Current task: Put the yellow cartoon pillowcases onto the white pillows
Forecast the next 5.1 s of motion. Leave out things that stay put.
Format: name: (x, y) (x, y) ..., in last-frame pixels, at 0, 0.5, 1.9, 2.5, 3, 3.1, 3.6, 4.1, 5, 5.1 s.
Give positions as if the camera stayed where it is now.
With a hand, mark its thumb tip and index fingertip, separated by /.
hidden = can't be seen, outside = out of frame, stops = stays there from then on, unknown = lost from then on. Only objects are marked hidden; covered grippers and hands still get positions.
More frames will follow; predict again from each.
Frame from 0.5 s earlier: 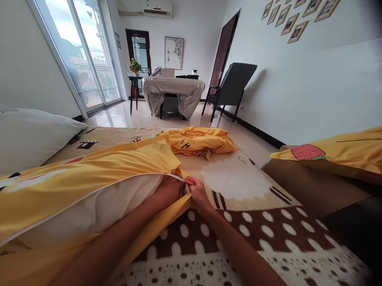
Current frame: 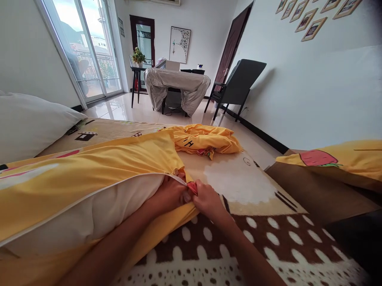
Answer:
yellow cartoon pillowcase: (95, 179) (94, 179) (88, 181) (91, 180) (93, 178) (93, 178) (95, 177) stops
white pillow: (98, 213) (97, 211) (90, 216) (92, 215) (93, 211) stops
left hand: (188, 196)/(188, 193) (183, 200)/(185, 204) (177, 195)/(184, 193) (178, 194)/(188, 186) (179, 192)/(185, 192) (180, 192)/(185, 193) (185, 186)/(189, 191) (187, 189)/(189, 193) (186, 188)/(187, 188) (185, 188)/(186, 188)
right hand: (197, 195)/(193, 191) (197, 192)/(194, 191) (189, 183)/(189, 184) (186, 182)/(187, 183) (187, 180)/(187, 179) (187, 180)/(186, 179) (187, 180)/(190, 184) (188, 182)/(192, 187) (186, 183)/(190, 188) (186, 183)/(189, 188)

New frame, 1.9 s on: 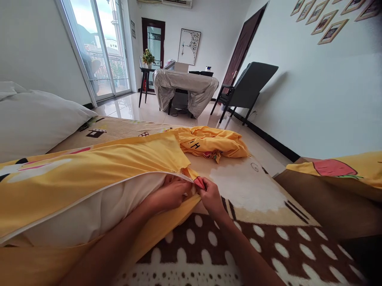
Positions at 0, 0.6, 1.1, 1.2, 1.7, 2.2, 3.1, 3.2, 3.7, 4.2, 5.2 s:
yellow cartoon pillowcase: (98, 176) (101, 176) (104, 174) (104, 174) (105, 173) stops
white pillow: (98, 211) (100, 210) (102, 206) stops
left hand: (183, 196)/(189, 195) (184, 195)/(194, 188) (185, 194)/(191, 194) (185, 193)/(191, 195) (191, 188)/(195, 193) (194, 191)/(195, 195) (192, 190)/(193, 190) (191, 190)/(192, 190) (188, 189)/(190, 189) (188, 188)/(191, 188) (193, 187)/(193, 185)

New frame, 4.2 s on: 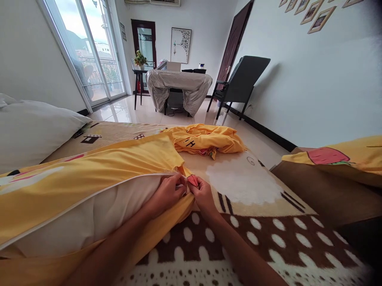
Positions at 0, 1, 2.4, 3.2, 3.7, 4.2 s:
left hand: (183, 187)/(186, 186) (188, 186)/(189, 184) (183, 189)/(180, 194) (185, 189)/(188, 192) (183, 187)/(186, 180) (182, 189)/(186, 183)
right hand: (187, 182)/(189, 186) (187, 184)/(189, 186) (187, 182)/(189, 186) (184, 193)/(181, 181) (186, 192)/(182, 194) unknown

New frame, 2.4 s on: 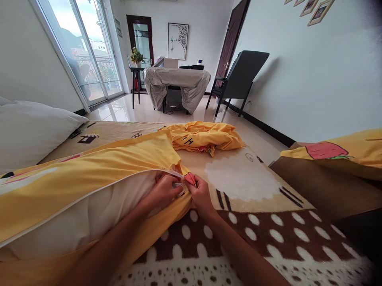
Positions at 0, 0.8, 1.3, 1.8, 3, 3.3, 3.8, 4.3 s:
yellow cartoon pillowcase: (95, 178) (95, 177) (95, 176) (95, 176) (136, 198) (135, 198) (136, 207) (130, 222)
white pillow: (95, 213) (95, 212) (95, 211) (95, 211) (36, 235) stops
left hand: (180, 187)/(177, 192) (182, 187)/(186, 190) (181, 185)/(184, 178) (180, 187)/(184, 180) (149, 167)/(155, 158) (133, 161)/(133, 159) (166, 162)/(169, 164) (144, 225)/(160, 177)
right hand: (184, 180)/(186, 184) (182, 191)/(178, 179) (183, 190)/(180, 192) unknown

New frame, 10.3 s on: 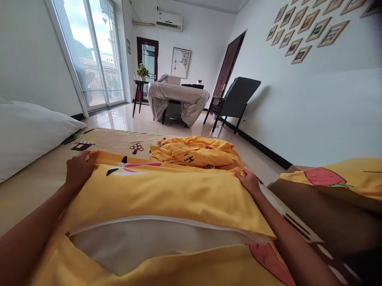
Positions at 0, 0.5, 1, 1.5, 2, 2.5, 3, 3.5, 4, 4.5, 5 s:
yellow cartoon pillowcase: (164, 208) (166, 249) (160, 243) (163, 253) (162, 250) (161, 257) (165, 250) (167, 209) (161, 221) stops
white pillow: (158, 238) (165, 237) (165, 237) (165, 232) (165, 227) (159, 230) hidden hidden hidden hidden hidden
left hand: (98, 155)/(93, 156) (120, 265)/(137, 248) (98, 265)/(96, 264) (56, 242)/(70, 221) (47, 232)/(58, 239) (39, 240)/(49, 232) (44, 199)/(55, 196) outside/(15, 113) (36, 218)/(35, 206) (49, 262)/(64, 249) outside
right hand: (236, 174)/(237, 175) (229, 233)/(220, 225) (229, 260)/(229, 249) (252, 246)/(248, 236) (262, 252)/(243, 246) (258, 254)/(239, 228) (266, 214)/(255, 215) (311, 169)/(287, 167) (248, 203)/(246, 194) (265, 237)/(257, 237) (286, 265)/(283, 267)

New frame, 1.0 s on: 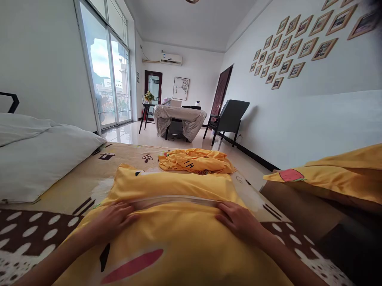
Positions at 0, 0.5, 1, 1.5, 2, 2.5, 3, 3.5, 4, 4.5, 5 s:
yellow cartoon pillowcase: (170, 222) (174, 223) (172, 223) (172, 226) (175, 217) (178, 182) (171, 206) stops
left hand: (139, 215)/(134, 220) (123, 195)/(125, 189) (113, 193)/(116, 201) (113, 195)/(112, 195) (116, 174)/(116, 175) (111, 134)/(112, 132) (100, 191)/(96, 186) (111, 213)/(111, 215) (88, 235)/(82, 238) (89, 230)/(87, 226) (90, 224)/(86, 221)
right hand: (214, 214)/(216, 214) (227, 205)/(226, 202) (233, 210)/(225, 211) (232, 212)/(222, 199) (235, 187)/(231, 192) (249, 157)/(242, 159) (230, 189)/(232, 186) (243, 213)/(240, 216) (256, 228)/(257, 234) (260, 230)/(257, 225) (249, 220)/(246, 219)

